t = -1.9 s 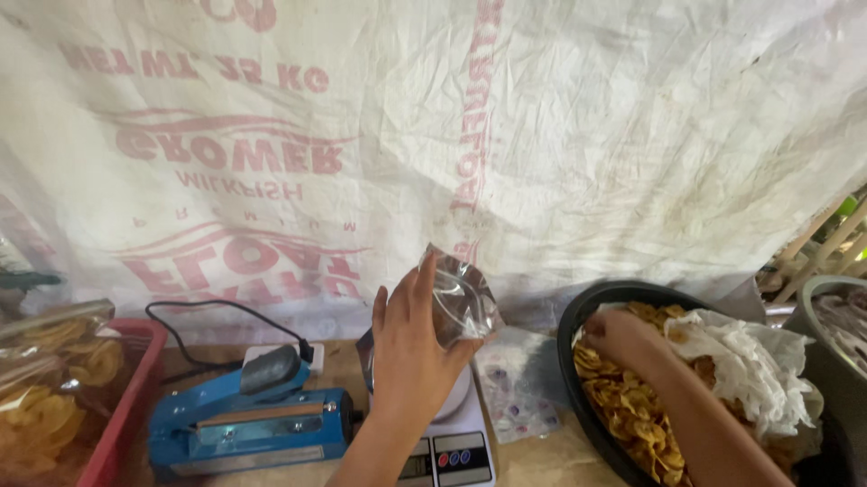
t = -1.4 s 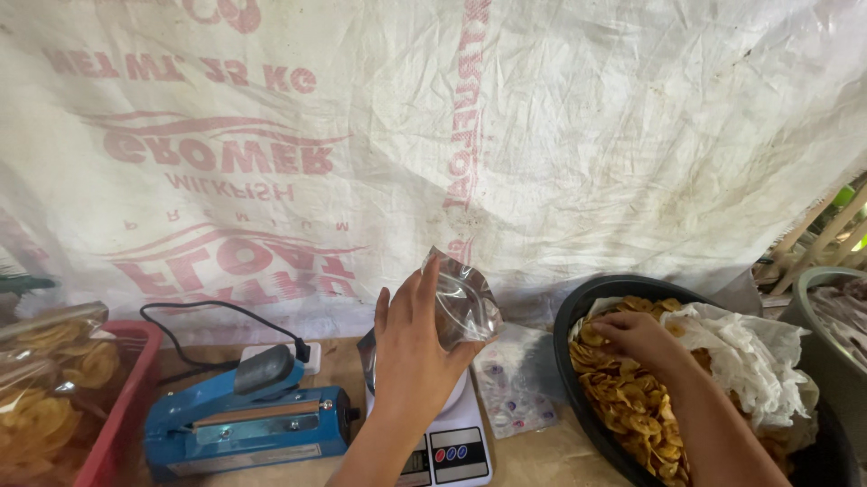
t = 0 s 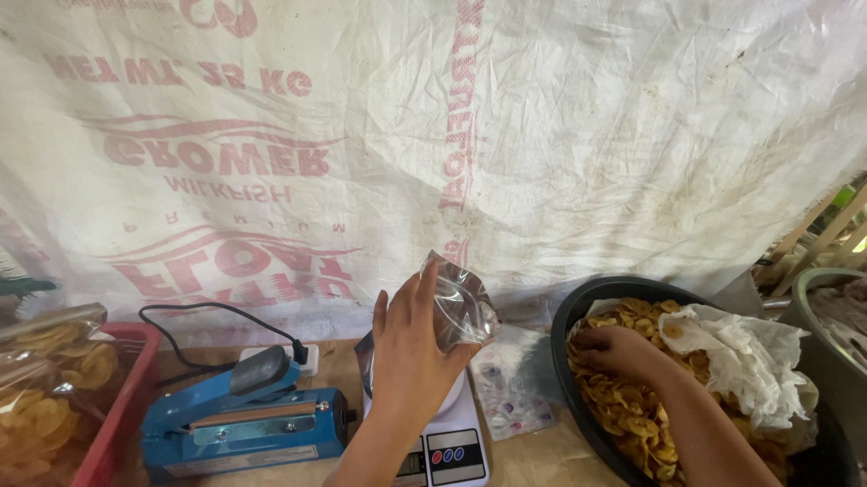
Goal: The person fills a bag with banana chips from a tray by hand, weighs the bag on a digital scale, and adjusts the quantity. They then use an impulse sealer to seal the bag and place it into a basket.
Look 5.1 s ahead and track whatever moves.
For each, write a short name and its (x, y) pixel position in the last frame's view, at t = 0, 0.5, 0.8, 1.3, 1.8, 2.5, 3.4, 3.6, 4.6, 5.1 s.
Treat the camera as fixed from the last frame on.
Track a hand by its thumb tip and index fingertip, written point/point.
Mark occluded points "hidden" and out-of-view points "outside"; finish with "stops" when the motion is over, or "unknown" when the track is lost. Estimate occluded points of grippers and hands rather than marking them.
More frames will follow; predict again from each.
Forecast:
yellow banana chip: hidden hidden hidden (600, 333) (558, 297) hidden hidden hidden hidden hidden
right hand: (584, 356)/(577, 341) (575, 356)/(579, 348) (598, 337)/(582, 317) (600, 338)/(592, 318) (574, 292)/(568, 281) (624, 374)/(662, 361) (630, 351)/(621, 343) (627, 382)/(617, 354) (614, 326)/(613, 323) (520, 277)/(512, 267)

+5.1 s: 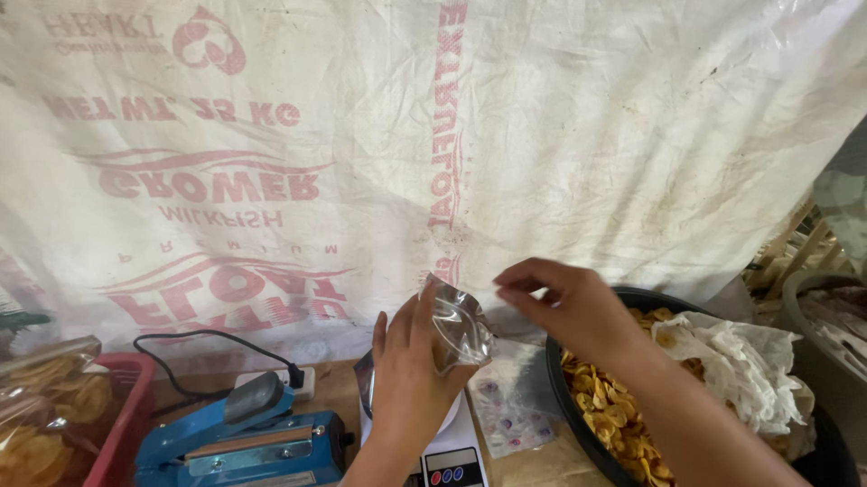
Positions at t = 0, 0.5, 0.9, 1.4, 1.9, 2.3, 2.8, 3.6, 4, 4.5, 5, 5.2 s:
yellow banana chip: hidden hidden hidden (617, 346) (593, 329) (483, 335) hidden hidden hidden hidden hidden hidden
yellow banana chip: hidden hidden hidden hidden hidden hidden hidden (650, 366) (478, 317) hidden hidden hidden
right hand: (513, 297)/(506, 288) (601, 390)/(603, 362) (629, 341)/(625, 336) (623, 337)/(611, 334) (595, 325)/(605, 325) (472, 302)/(477, 286) (639, 347)/(631, 329) (654, 365)/(660, 367) (487, 320)/(495, 308) (656, 444)/(650, 421) (705, 452)/(689, 441) (682, 401)/(675, 393)

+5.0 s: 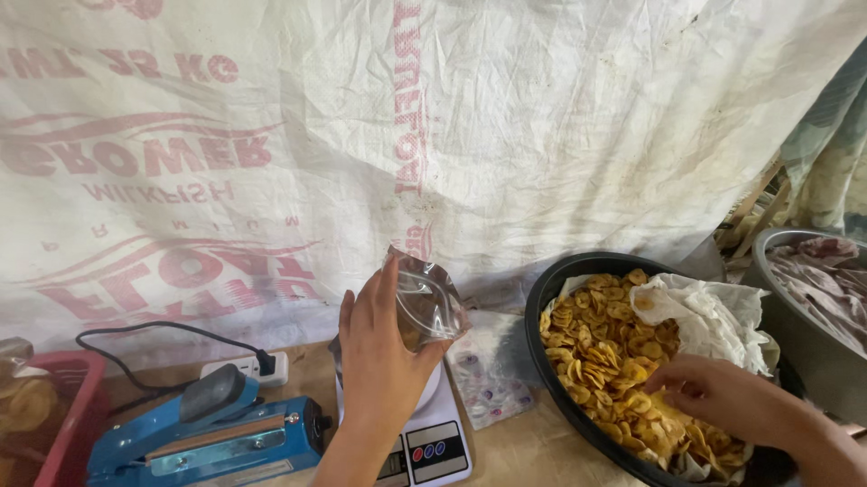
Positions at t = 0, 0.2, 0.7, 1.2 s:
right hand: (658, 395)/(644, 386) (638, 350)/(631, 344) (620, 336)/(626, 332) (593, 338)/(602, 339)

